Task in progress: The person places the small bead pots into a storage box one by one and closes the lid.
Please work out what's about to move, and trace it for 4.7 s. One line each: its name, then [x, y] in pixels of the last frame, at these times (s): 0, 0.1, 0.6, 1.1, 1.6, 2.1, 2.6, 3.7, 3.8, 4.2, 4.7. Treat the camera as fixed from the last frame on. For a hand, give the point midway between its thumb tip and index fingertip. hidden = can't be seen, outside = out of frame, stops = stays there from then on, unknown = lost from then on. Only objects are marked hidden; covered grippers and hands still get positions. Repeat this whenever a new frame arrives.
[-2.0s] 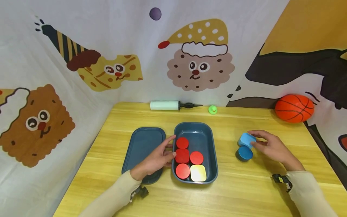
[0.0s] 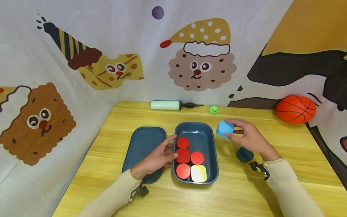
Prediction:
light blue square bead pot: [225, 129] [221, 129] [203, 131] [194, 137] [197, 141] stops
right hand: [226, 129] [222, 129] [204, 132] [195, 137] [197, 141] [196, 145] [200, 140] [230, 141] [232, 142] [241, 149] [245, 154]

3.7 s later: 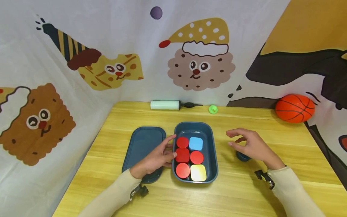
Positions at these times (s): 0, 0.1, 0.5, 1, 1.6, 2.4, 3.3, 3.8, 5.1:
dark blue round bead pot: [242, 156] [242, 156] [243, 153] [245, 153] [241, 146] [218, 129] [190, 127] [187, 128] [190, 129]
right hand: [229, 140] [232, 142] [241, 148] [244, 153] [241, 146] [218, 130] [189, 127] [186, 129] [197, 131]

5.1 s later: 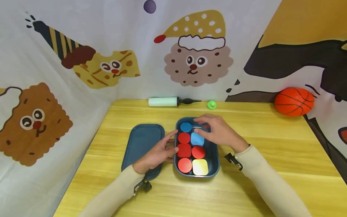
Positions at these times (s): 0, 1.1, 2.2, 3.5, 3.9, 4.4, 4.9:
dark blue storage box lid: [143, 150] [143, 150] [142, 151] [164, 137] [178, 140] [192, 123] [197, 114]
left hand: [179, 140] [135, 143] [125, 148] [144, 141] [156, 140] [168, 133] [172, 124]
right hand: [195, 128] [150, 143] [158, 148] [186, 132] [203, 124] [217, 113] [223, 115]

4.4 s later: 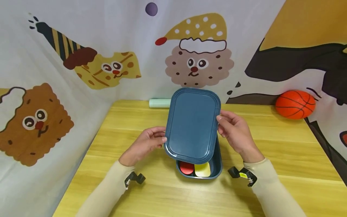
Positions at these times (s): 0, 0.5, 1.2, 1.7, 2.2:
dark blue storage box lid: [192, 125] [197, 116] [198, 137] [198, 147] [199, 147]
left hand: [168, 134] [172, 126] [174, 120] [178, 127] [180, 129]
right hand: [217, 115] [224, 117] [224, 136] [219, 143] [217, 141]

